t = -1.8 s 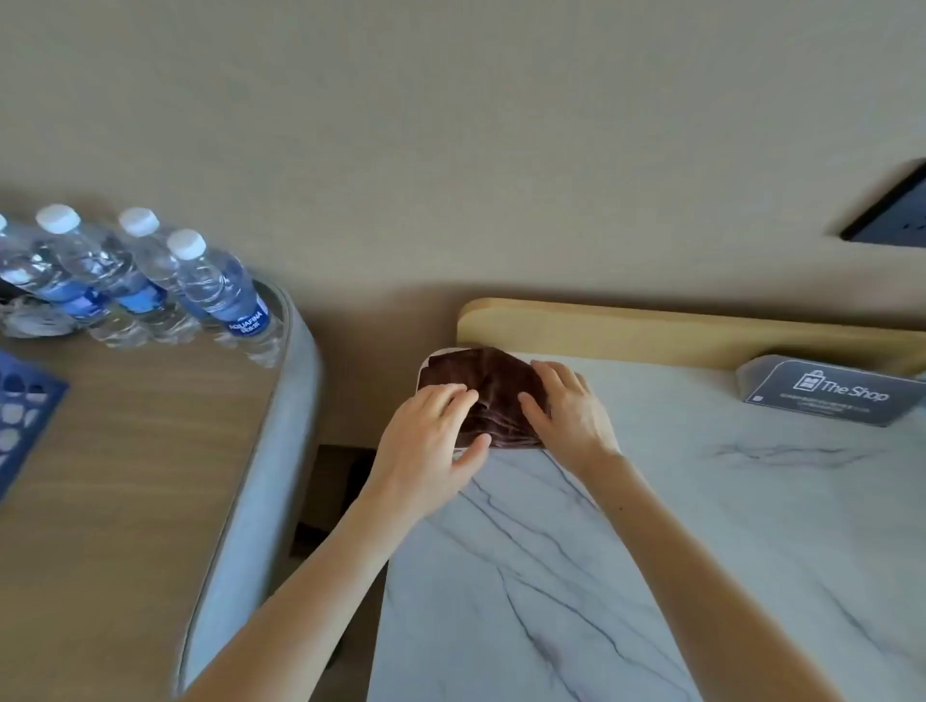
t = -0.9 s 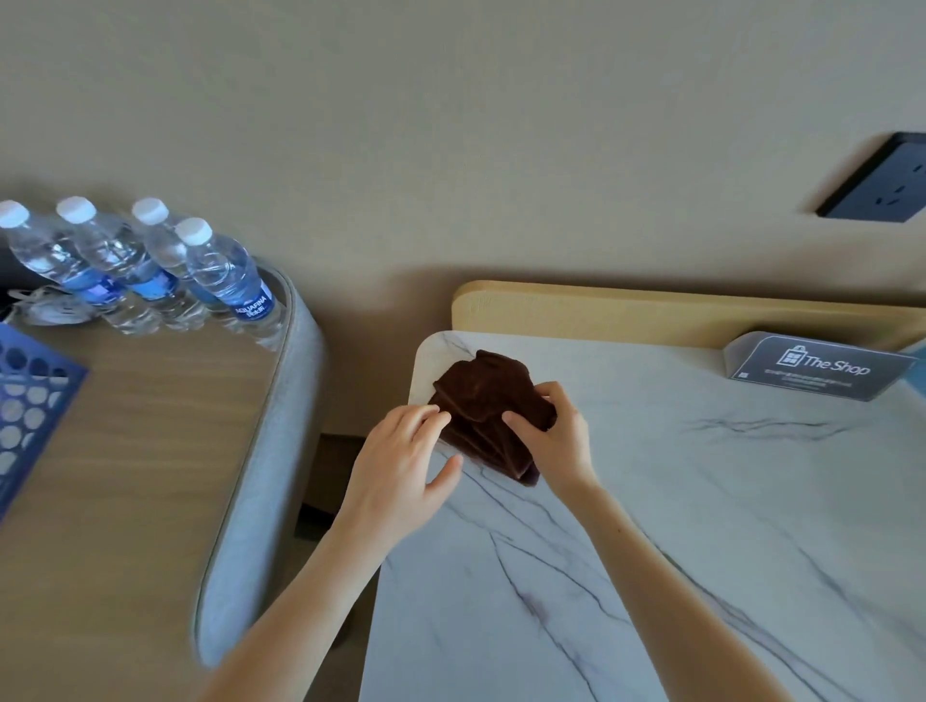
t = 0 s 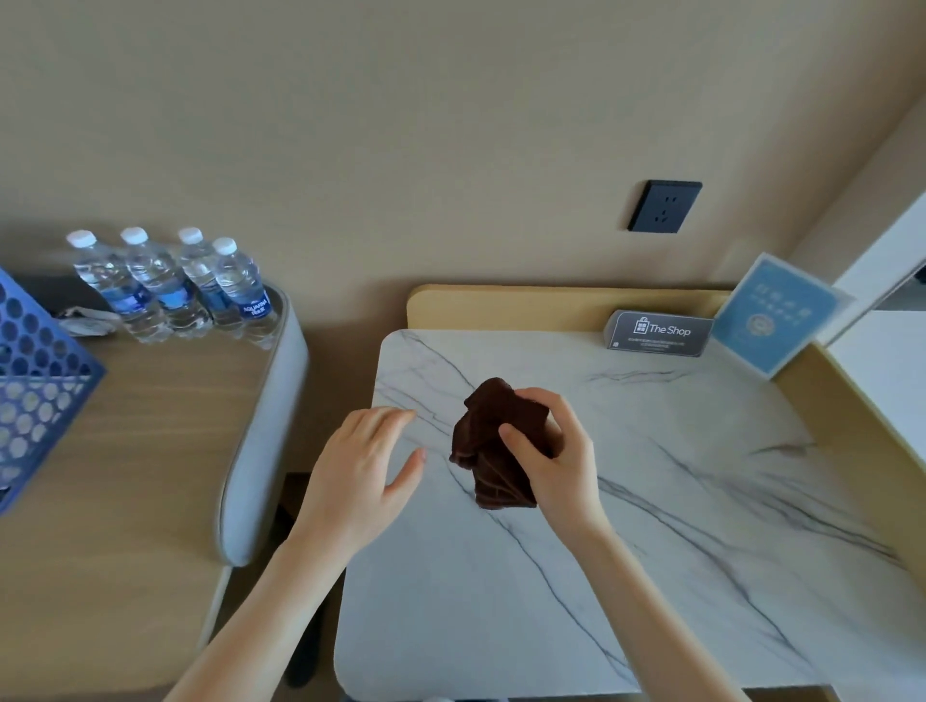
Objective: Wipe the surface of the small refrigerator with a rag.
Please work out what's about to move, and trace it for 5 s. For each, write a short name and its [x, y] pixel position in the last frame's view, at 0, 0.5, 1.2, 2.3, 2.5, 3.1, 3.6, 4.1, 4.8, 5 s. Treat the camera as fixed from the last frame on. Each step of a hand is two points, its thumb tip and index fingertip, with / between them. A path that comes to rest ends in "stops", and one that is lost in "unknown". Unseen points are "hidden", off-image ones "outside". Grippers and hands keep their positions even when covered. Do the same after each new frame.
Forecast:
dark brown rag: [501, 443] [486, 650] outside hidden hidden outside outside outside outside outside
left hand: [419, 448]/[411, 421] [398, 620]/[395, 568] outside unknown
right hand: [506, 431]/[515, 400] [496, 605]/[508, 571] outside unknown

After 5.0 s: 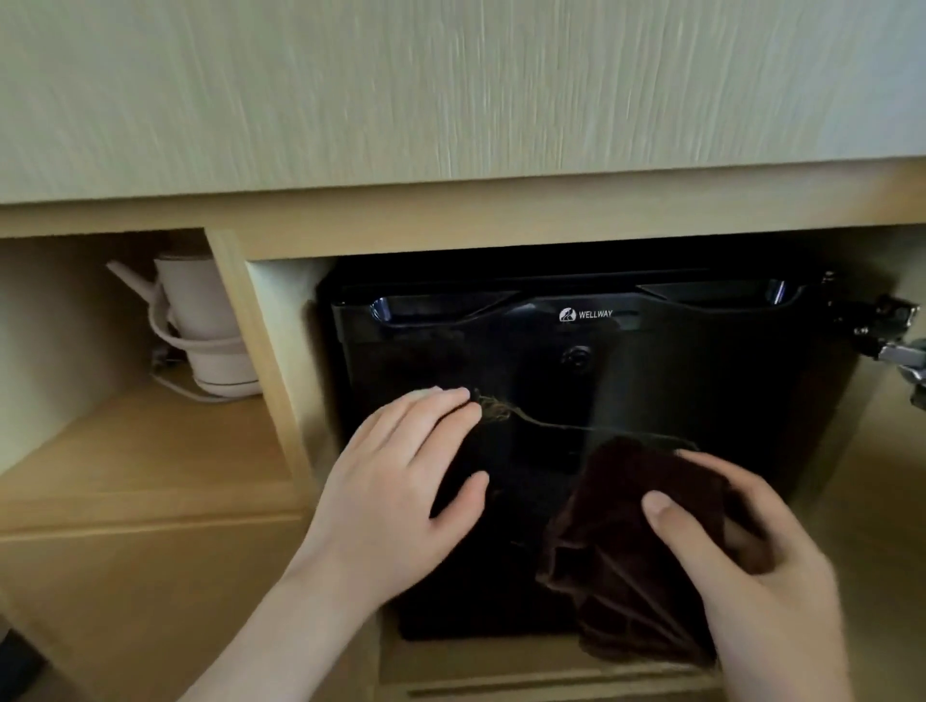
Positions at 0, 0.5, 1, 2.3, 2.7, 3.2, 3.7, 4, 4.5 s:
dark brown rag: [637, 550] [560, 430] [532, 409] [465, 452] [479, 397] [560, 404] [467, 436] [521, 458] [474, 485]
left hand: [477, 466]/[471, 406] [435, 417]/[424, 338] [423, 444]/[412, 368] [385, 426]/[379, 356] [385, 430]/[380, 358] [388, 433]/[409, 356] [391, 436]/[385, 354] [380, 447]/[380, 361] [370, 451]/[384, 370]
right hand: [640, 513]/[672, 459] [577, 378]/[603, 376] [510, 371]/[577, 356] [439, 448]/[464, 406] [453, 371]/[496, 356] [539, 377]/[581, 358] [436, 440]/[450, 388] [491, 457]/[518, 422] [445, 503]/[450, 447]

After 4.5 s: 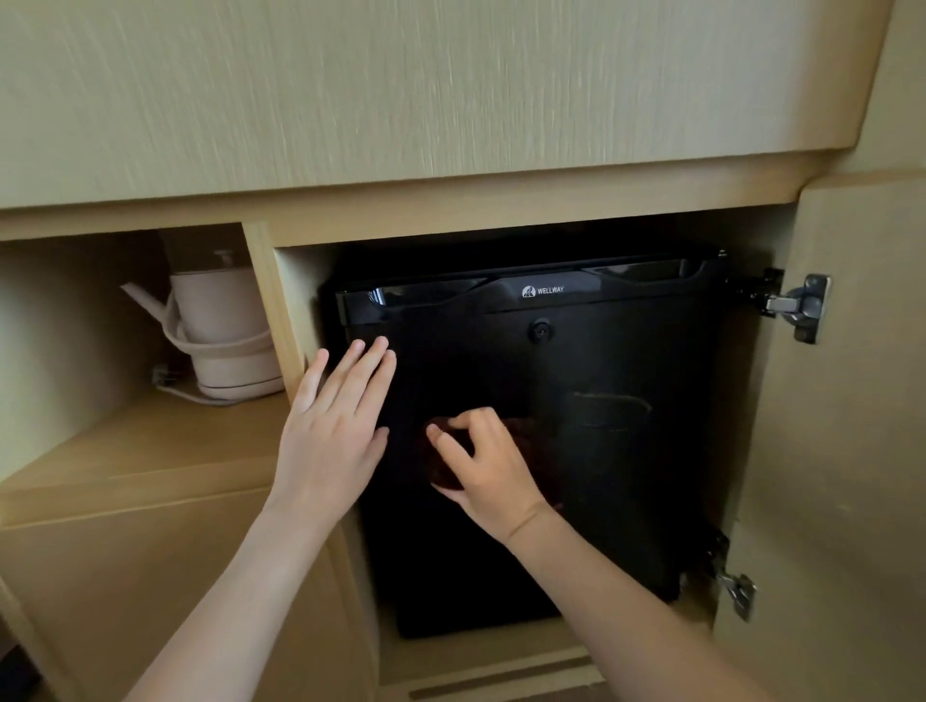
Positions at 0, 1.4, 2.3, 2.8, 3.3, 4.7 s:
dark brown rag: [463, 456] [446, 381] [400, 399] [389, 378] [401, 370] [566, 374]
left hand: [369, 428]/[380, 350] [325, 390]/[325, 331] [327, 406]/[295, 330] [314, 404]/[297, 338] [313, 404]/[296, 338] [453, 383]/[440, 313]
right hand: [438, 477]/[440, 421] [427, 369]/[450, 339] [387, 416]/[386, 370] [372, 387]/[377, 340] [384, 354]/[398, 319] [563, 331]/[589, 321]

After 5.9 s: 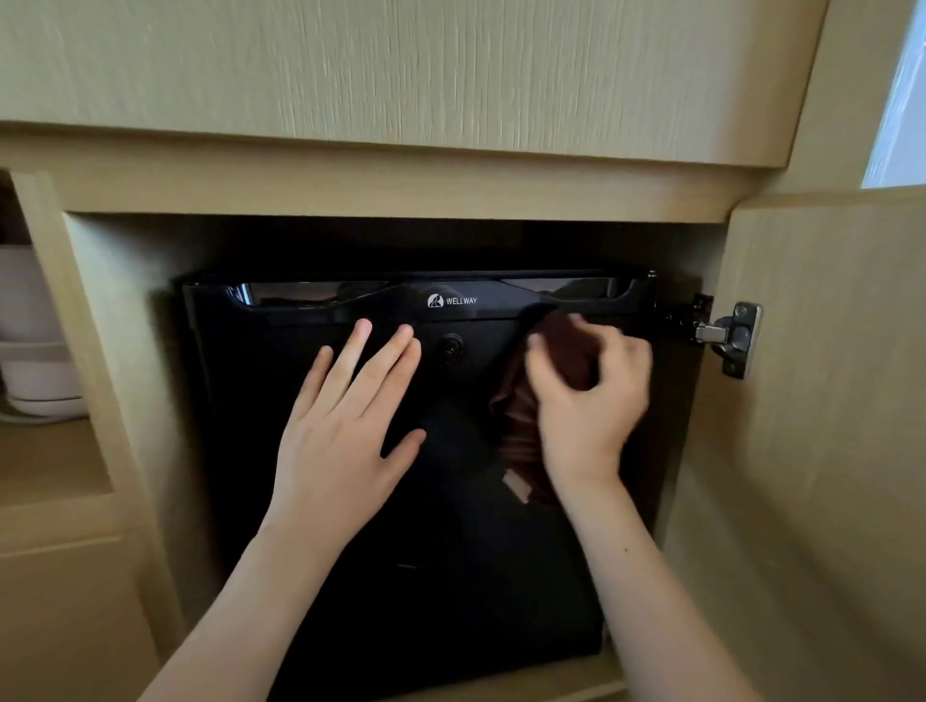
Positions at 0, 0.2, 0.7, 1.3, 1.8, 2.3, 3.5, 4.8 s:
dark brown rag: [543, 391] [586, 393] [550, 437] [557, 435] [559, 413] [542, 422] [500, 423] [494, 502]
left hand: [411, 426]/[403, 336] [412, 427]/[404, 336] [403, 437]/[399, 344] [390, 449]/[389, 358] [386, 451]/[387, 361] [378, 455]/[381, 368] [378, 456]/[381, 368] [373, 463]/[381, 369]
right hand: [542, 342]/[570, 329] [600, 334]/[622, 339] [556, 387]/[583, 383] [575, 391]/[600, 399] [583, 348]/[612, 364] [568, 360]/[605, 374] [489, 380]/[527, 377] [489, 455]/[528, 453]

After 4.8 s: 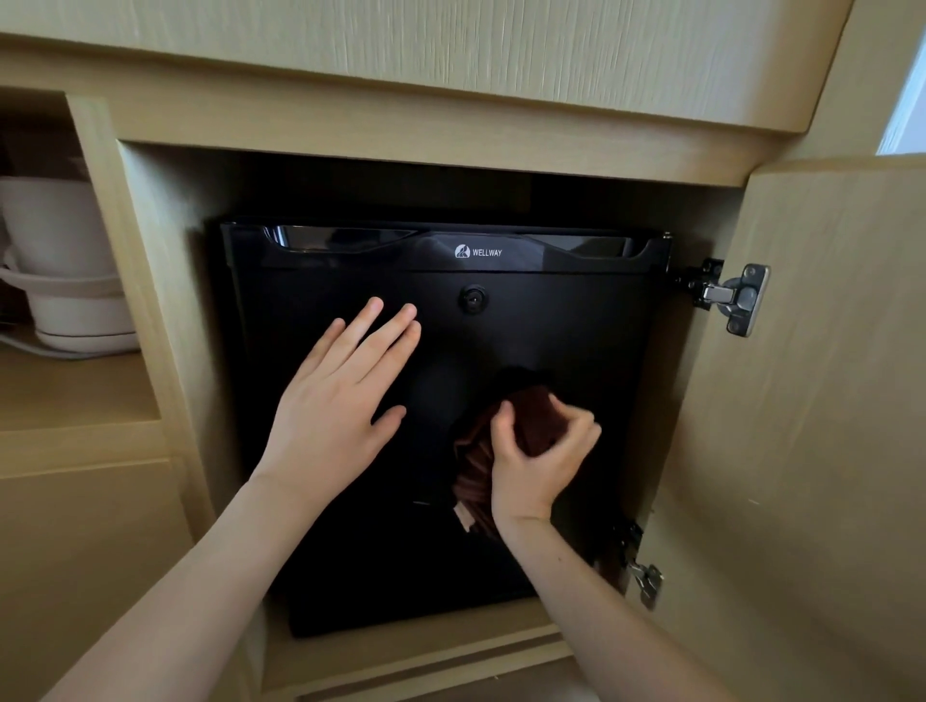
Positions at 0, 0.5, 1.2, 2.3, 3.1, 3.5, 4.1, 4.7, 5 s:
dark brown rag: [506, 446] [550, 400] [560, 474] [476, 497] [452, 458] [444, 495] [419, 531] [409, 472] [412, 506]
left hand: [395, 406]/[406, 316] [395, 407]/[406, 319] [395, 407]/[407, 321] [366, 438]/[377, 374] [344, 462]/[361, 397] [342, 455]/[347, 383] [331, 443]/[355, 370] [330, 446]/[349, 365] [322, 432]/[336, 349]
right hand: [502, 404]/[540, 402] [567, 349]/[600, 363] [595, 424]/[625, 444] [446, 503]/[465, 464] [428, 440]/[450, 412] [411, 480]/[440, 454] [417, 485]/[452, 495] [407, 428]/[444, 438] [419, 445]/[448, 459]

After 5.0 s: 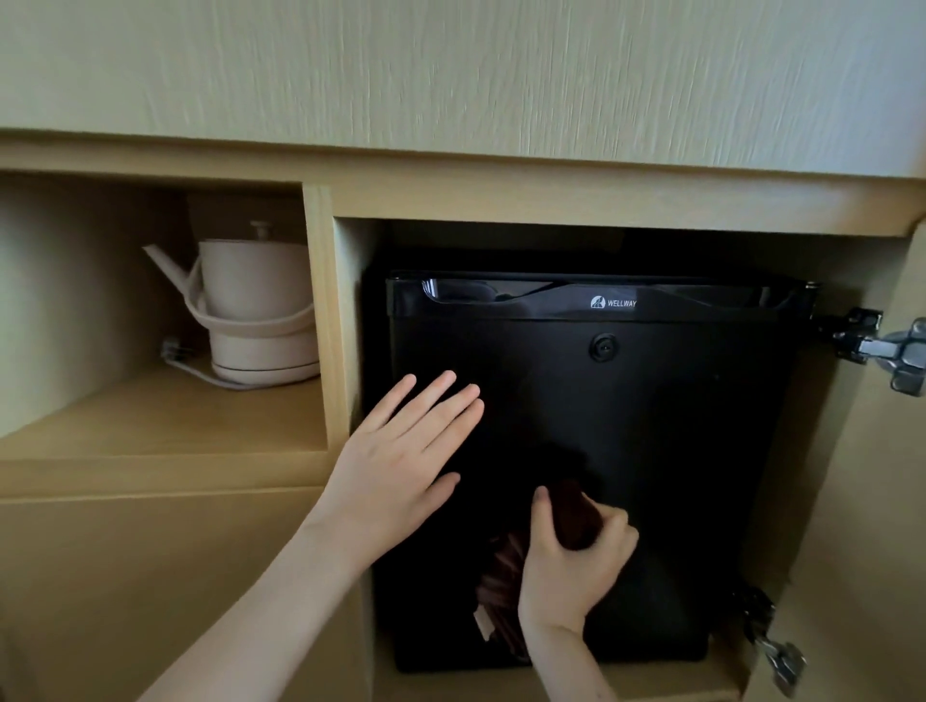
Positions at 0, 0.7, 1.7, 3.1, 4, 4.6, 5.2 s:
dark brown rag: [535, 550] [474, 602] [448, 626] [540, 600] [551, 532] [572, 621] [584, 584]
left hand: [451, 468]/[471, 390] [434, 474]/[460, 396] [424, 467]/[458, 396] [460, 465]/[487, 394] [461, 465]/[486, 396] [468, 463]/[485, 395] [481, 478]/[499, 404]
right hand: [539, 487]/[571, 505] [491, 543]/[518, 565] [457, 574]/[492, 596] [552, 545]/[578, 572] [566, 501]/[588, 481] [593, 585]/[624, 594] [606, 549]/[636, 555]

